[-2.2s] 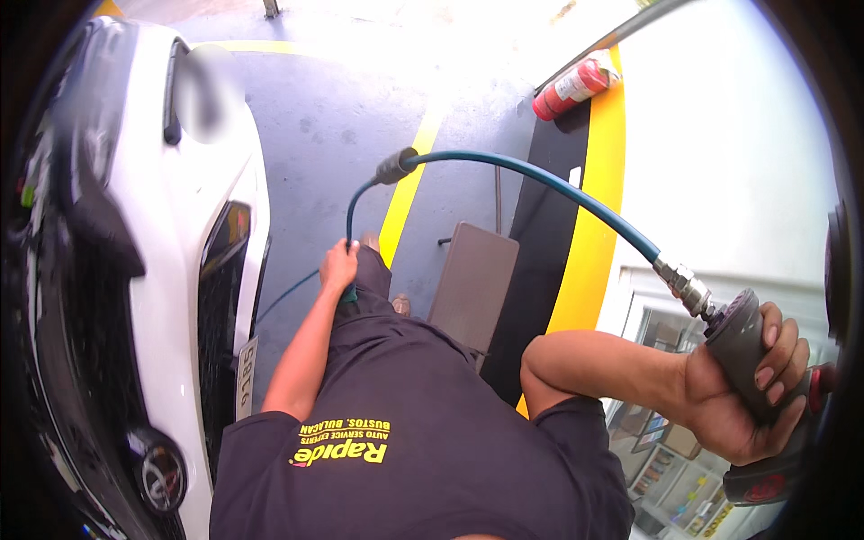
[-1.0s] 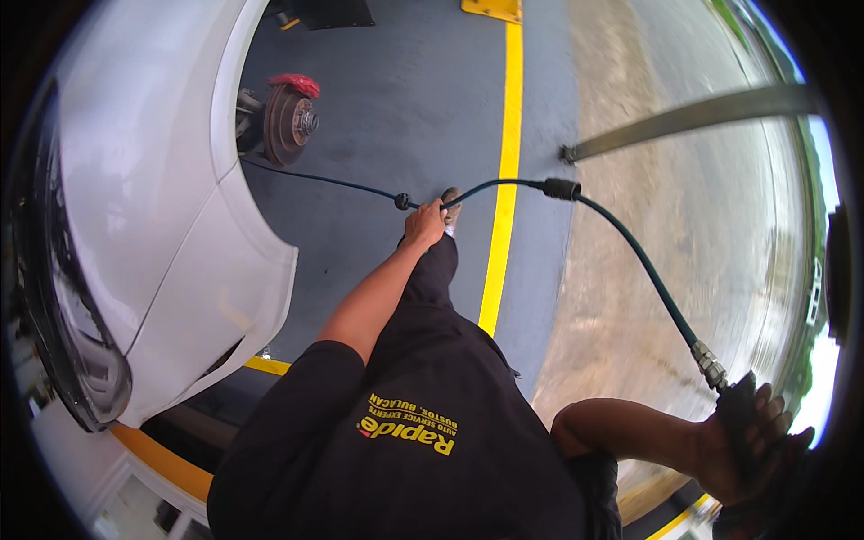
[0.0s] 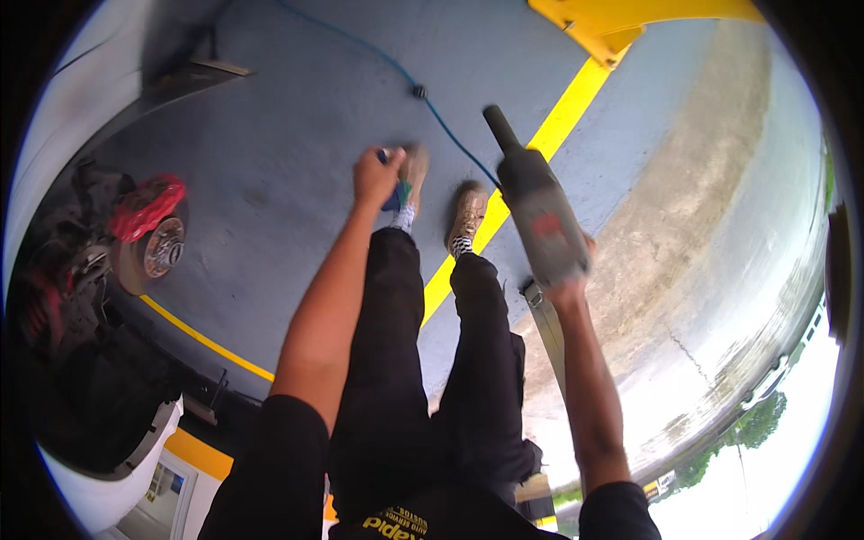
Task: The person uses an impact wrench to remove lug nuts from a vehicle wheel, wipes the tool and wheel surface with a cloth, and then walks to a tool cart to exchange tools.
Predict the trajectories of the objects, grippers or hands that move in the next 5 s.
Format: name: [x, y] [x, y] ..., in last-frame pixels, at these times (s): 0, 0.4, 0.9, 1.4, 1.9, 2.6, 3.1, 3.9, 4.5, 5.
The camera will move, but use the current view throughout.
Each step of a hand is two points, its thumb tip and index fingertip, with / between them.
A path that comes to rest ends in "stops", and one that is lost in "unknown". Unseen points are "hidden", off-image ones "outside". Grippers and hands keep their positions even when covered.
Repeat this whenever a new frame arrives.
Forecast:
grey pneumatic impact wrench: [543, 216] [432, 114] [450, 113] [446, 101] [446, 101] hidden hidden hidden hidden hidden
teal air hose: [452, 138] [521, 72] [501, 55] outside outside outside hidden hidden hidden hidden
blue and green cloth: [394, 189] [376, 134] [410, 127] [372, 280] [459, 501] [384, 478] [275, 464] [194, 438] [131, 413] [57, 376]
left hand: [401, 153]/[391, 153] [372, 103]/[374, 106] [412, 98]/[404, 100] [375, 265]/[376, 262] [445, 491]/[445, 477] [368, 472]/[374, 467] [320, 456]/[323, 452] [192, 440]/[191, 438] [128, 415]/[130, 414] [56, 377]/[55, 375]
right hand: [533, 248]/[544, 216] [455, 109]/[436, 93] [467, 102]/[445, 92] [513, 228]/[516, 212] [558, 298]/[555, 293] [294, 441]/[294, 429] [240, 418]/[244, 413] [141, 404]/[142, 399] [87, 368]/[87, 362] [53, 322]/[53, 316]

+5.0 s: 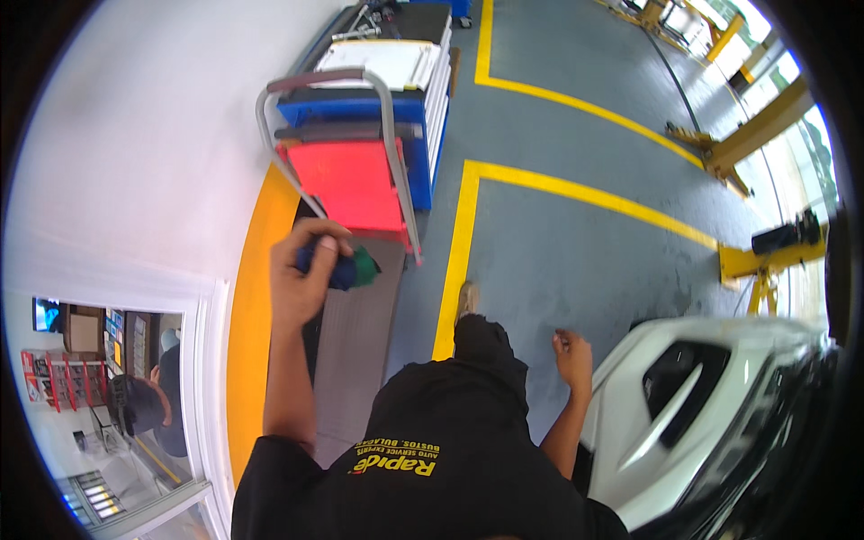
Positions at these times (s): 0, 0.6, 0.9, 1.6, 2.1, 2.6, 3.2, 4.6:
blue and green cloth: [340, 266] [429, 81] [408, 50] [470, 63] [518, 90] [541, 317] outside outside
chrome L-shaped socket wrench: [354, 34] [354, 34] [354, 34] [355, 8] [501, 95] [531, 340] outside outside
black-handled ratchet wrench: hidden [370, 15] [370, 15] hidden hidden hidden outside outside
left hand: [328, 241]/[339, 237] [423, 75]/[432, 74] [402, 50]/[407, 46] [460, 68]/[458, 67] [508, 116]/[488, 115] [531, 388]/[517, 355] outside outside
right hand: [555, 336]/[559, 330] [453, 48]/[447, 46] [386, 31]/[382, 28] [370, 11]/[374, 7] [502, 68]/[493, 76] [521, 269]/[516, 288] outside outside

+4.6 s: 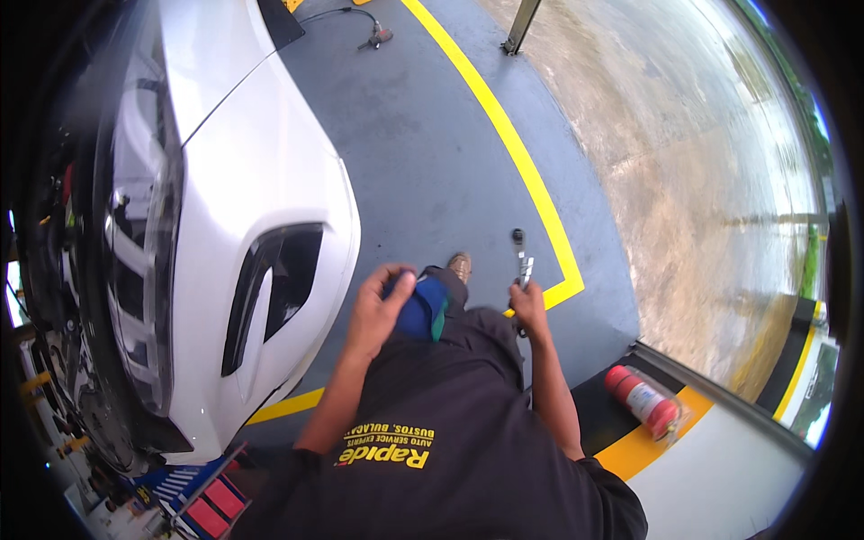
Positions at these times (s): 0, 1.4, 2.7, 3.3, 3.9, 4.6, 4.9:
blue and green cloth: [421, 308] [434, 11] [488, 18] [581, 366] [393, 517] outside [278, 522]
chrome L-shaped socket wrench: [527, 274] [414, 37] [405, 41] [405, 41] hidden hidden hidden
black-handled ratchet wrench: [520, 256] [410, 42] outside hidden hidden hidden hidden
left hand: [418, 284]/[414, 269] [421, 15]/[423, 22] outside/[488, 28] [608, 354]/[597, 368] [545, 381]/[543, 374] outside [273, 528]/[277, 525]
right hand: [514, 290]/[514, 294] [429, 50]/[427, 49] outside [648, 281]/[625, 334] [315, 529]/[316, 526] [214, 491]/[216, 487] [179, 483]/[180, 479]

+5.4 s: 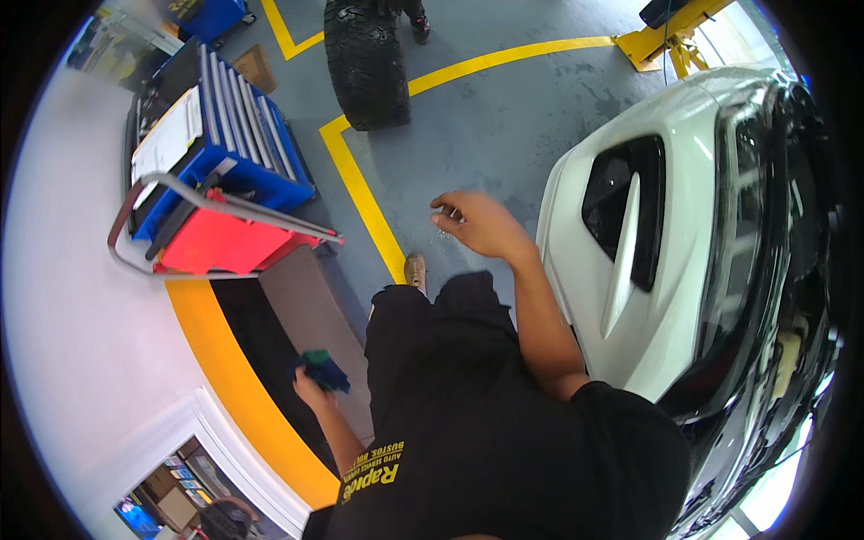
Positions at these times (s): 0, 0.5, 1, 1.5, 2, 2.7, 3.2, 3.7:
blue and green cloth: [323, 371] [342, 115] [430, 72] [505, 5] outside outside outside [284, 26]
left hand: [302, 362]/[304, 356] [330, 115]/[342, 101] [451, 68]/[445, 78] [524, 3]/[515, 14] [586, 11]/[583, 22] outside outside [281, 25]/[277, 31]
right hand: [443, 214]/[445, 204] [547, 50]/[548, 55] [582, 86]/[580, 89] [609, 30]/[603, 36] outside outside outside [212, 50]/[212, 55]

